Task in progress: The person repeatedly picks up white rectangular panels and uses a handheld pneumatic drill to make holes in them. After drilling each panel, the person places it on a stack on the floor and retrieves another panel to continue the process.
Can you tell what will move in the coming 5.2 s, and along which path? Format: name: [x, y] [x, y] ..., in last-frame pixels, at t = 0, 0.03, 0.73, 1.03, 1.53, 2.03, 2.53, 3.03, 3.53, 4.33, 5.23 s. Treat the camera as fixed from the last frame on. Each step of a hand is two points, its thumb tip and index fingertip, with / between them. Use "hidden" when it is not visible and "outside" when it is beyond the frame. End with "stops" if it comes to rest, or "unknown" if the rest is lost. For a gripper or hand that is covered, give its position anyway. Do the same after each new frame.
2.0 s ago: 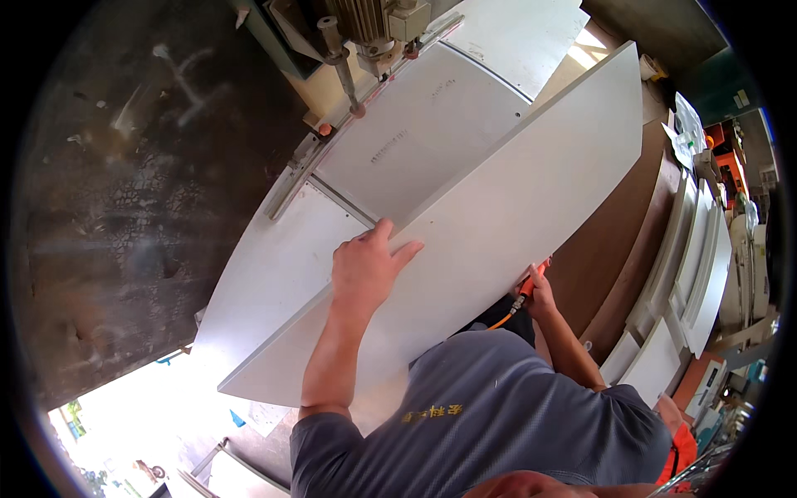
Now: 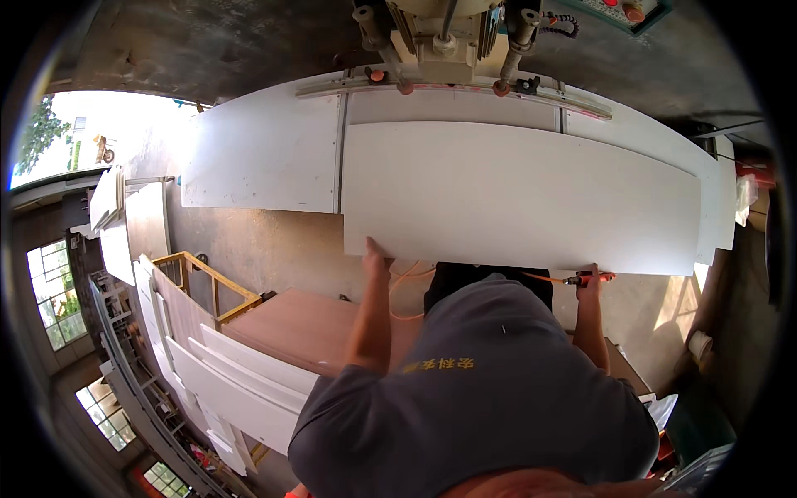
long plain white panel: [517, 193] [518, 192] [560, 170] [561, 166] [560, 165] [565, 164] [572, 169] [568, 176] [569, 174] [565, 171] [513, 192]
orange air gun with hose: [593, 276] [595, 275] [627, 253] [626, 252] [626, 251] [637, 249] [557, 226] [552, 211] [574, 227] [498, 156] [607, 249]
left hand: [368, 236]/[381, 237] [371, 234]/[384, 235] [419, 204]/[428, 215] [421, 203]/[429, 213] [419, 201]/[428, 212] [430, 205]/[440, 221] [475, 213]/[477, 231] [473, 225]/[482, 193] [470, 226]/[480, 192] [410, 205]/[395, 191] [336, 240]/[342, 241]
right hand: [596, 262]/[591, 265] [598, 261]/[593, 264] [629, 240]/[625, 243] [629, 239]/[625, 243] [625, 238]/[622, 242] [627, 244]/[629, 243] [554, 240]/[561, 238] [545, 223]/[551, 221] [575, 233]/[569, 246] [494, 160]/[494, 164] [605, 257]/[596, 259]

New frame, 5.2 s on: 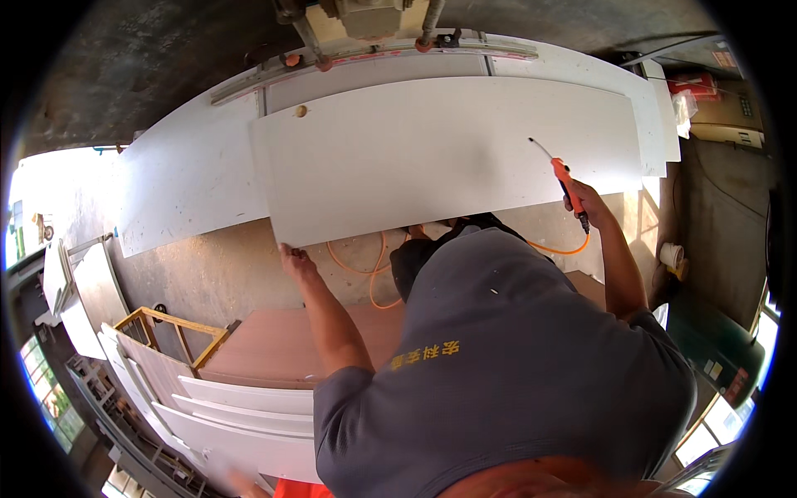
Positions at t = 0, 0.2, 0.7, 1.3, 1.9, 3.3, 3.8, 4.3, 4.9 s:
long plain white panel: [455, 149] [439, 163] [436, 164] [386, 133] [372, 126] [374, 126] [375, 125] [378, 127] [387, 127]
orange air gun with hose: [565, 181] [565, 248] [582, 215] [567, 175] [562, 158] [476, 194] [494, 178] [493, 166] [508, 166]
left hand: [285, 242]/[291, 242] [290, 247]/[294, 242] [353, 227]/[358, 228] [321, 194]/[329, 201] [317, 186]/[325, 194] [359, 185]/[374, 198] [359, 185]/[374, 196] [355, 187]/[366, 199] [342, 231]/[356, 237]
right hand: [565, 187]/[556, 192] [571, 238]/[561, 244] [577, 214]/[570, 211] [561, 174]/[553, 171] [554, 159]/[547, 157] [483, 205]/[487, 197] [496, 185]/[494, 196] [499, 169]/[495, 184] [513, 169]/[511, 187]

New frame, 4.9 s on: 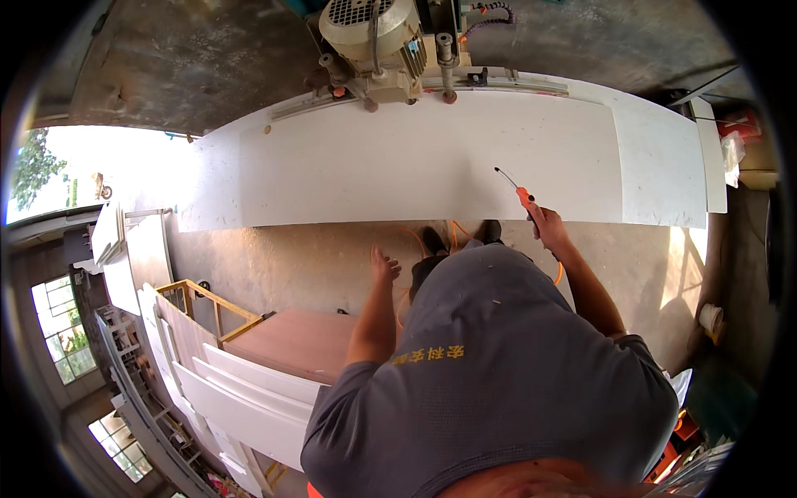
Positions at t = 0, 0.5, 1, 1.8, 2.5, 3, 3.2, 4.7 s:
long plain white panel: [423, 159] [423, 159] [415, 160] [402, 161] [413, 167] [405, 169] [391, 173] [313, 188]
orange air gun with hose: [528, 203] [567, 223] [393, 164] [260, 202] [284, 210] [468, 254] [481, 258] [512, 249]
left hand: [376, 248]/[389, 256] [341, 224]/[324, 224] [270, 213]/[254, 214] [267, 220]/[268, 229] [326, 229]/[330, 224] [305, 225]/[312, 221] [281, 228]/[287, 223] [281, 236]/[290, 237]
right hand: [531, 207]/[531, 225] [573, 215]/[564, 231] [389, 160]/[397, 169] [254, 190]/[273, 193] [292, 201]/[297, 205] [477, 244]/[464, 258] [488, 241]/[474, 249] [502, 257]/[499, 253]

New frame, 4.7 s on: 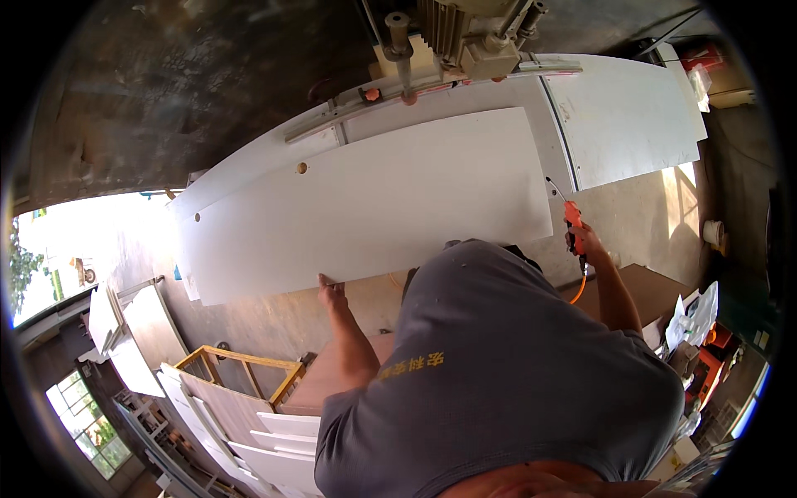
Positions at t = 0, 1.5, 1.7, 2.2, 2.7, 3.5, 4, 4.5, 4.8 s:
long plain white panel: [342, 212] [326, 190] [322, 191] [325, 191] [324, 191] [321, 191] [322, 193] [342, 190] [350, 185]
orange air gun with hose: [574, 222] [520, 193] [517, 192] [520, 195] [522, 194] [529, 195] [531, 194] [541, 195] [556, 206]
left hand: [318, 274]/[326, 271] [334, 244]/[340, 251] [329, 243]/[333, 251] [376, 193]/[349, 182] unknown
right hand: [568, 232]/[562, 228] [515, 205]/[525, 191] [513, 206]/[522, 191] [517, 210]/[525, 194] [517, 207]/[526, 190] [524, 204]/[524, 191] [526, 200]/[526, 199] [543, 201]/[543, 211] [557, 212]/[556, 220]

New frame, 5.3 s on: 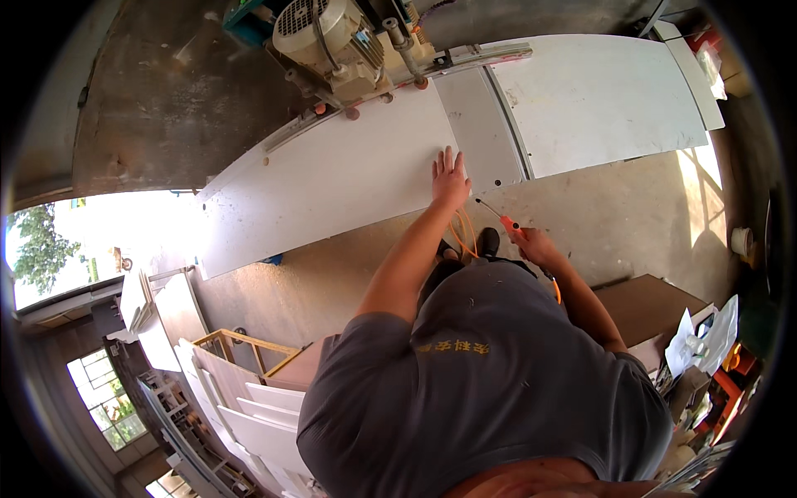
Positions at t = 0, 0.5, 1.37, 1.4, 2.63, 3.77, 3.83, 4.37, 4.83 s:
long plain white panel: [305, 184] [305, 185] [348, 206] [348, 206] [337, 218] [329, 226] [322, 231] [249, 295] [193, 363]
orange air gun with hose: [512, 229] [630, 226] [502, 141] [502, 138] [249, 217] [554, 145] [544, 138] [466, 175] [295, 194]
left hand: [467, 181]/[460, 154] [436, 224]/[415, 201] [394, 243]/[407, 246] [389, 245]/[402, 247] [280, 292]/[287, 285] [314, 281]/[317, 274] [308, 287]/[311, 280] [226, 348]/[226, 345] [200, 441]/[192, 439]
right hand: [513, 232]/[519, 241] [628, 217]/[616, 225] [498, 133]/[500, 149] [497, 134]/[499, 150] [242, 220]/[258, 222] [538, 128]/[542, 141] [538, 124]/[542, 139] [449, 166]/[449, 161] [280, 191]/[279, 183]

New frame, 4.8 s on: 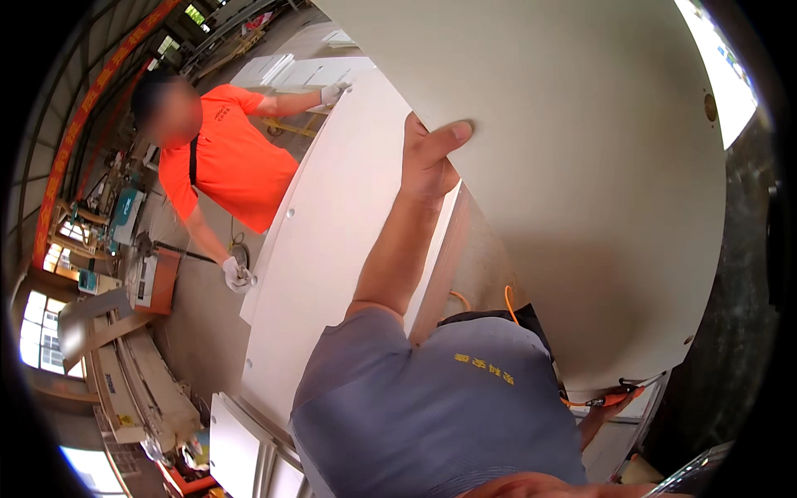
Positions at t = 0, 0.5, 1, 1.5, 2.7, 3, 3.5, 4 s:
long plain white panel: [585, 162] [428, 132] [410, 235] [384, 228] [381, 180] [380, 171] stops
orange air gun with hose: [618, 397] [638, 158] [525, 56] [448, 54] [467, 60] [537, 62] [562, 66] [553, 47]
long white panel with printed film: [299, 68] [299, 68] [299, 68] [299, 68] [299, 68] [299, 68] outside [465, 3]
left hand: [468, 130]/[475, 93] [404, 220]/[370, 188] [465, 314]/[450, 305] [414, 292]/[405, 292] [395, 274]/[394, 274] [493, 118]/[497, 123] [498, 50]/[499, 59] [492, 56]/[492, 62]
right hand: [631, 394]/[637, 383] [642, 141]/[636, 133] [519, 50]/[516, 56] [438, 53]/[445, 59] [465, 55]/[467, 65] [534, 60]/[534, 65] [561, 66]/[563, 71] [548, 50]/[548, 47]

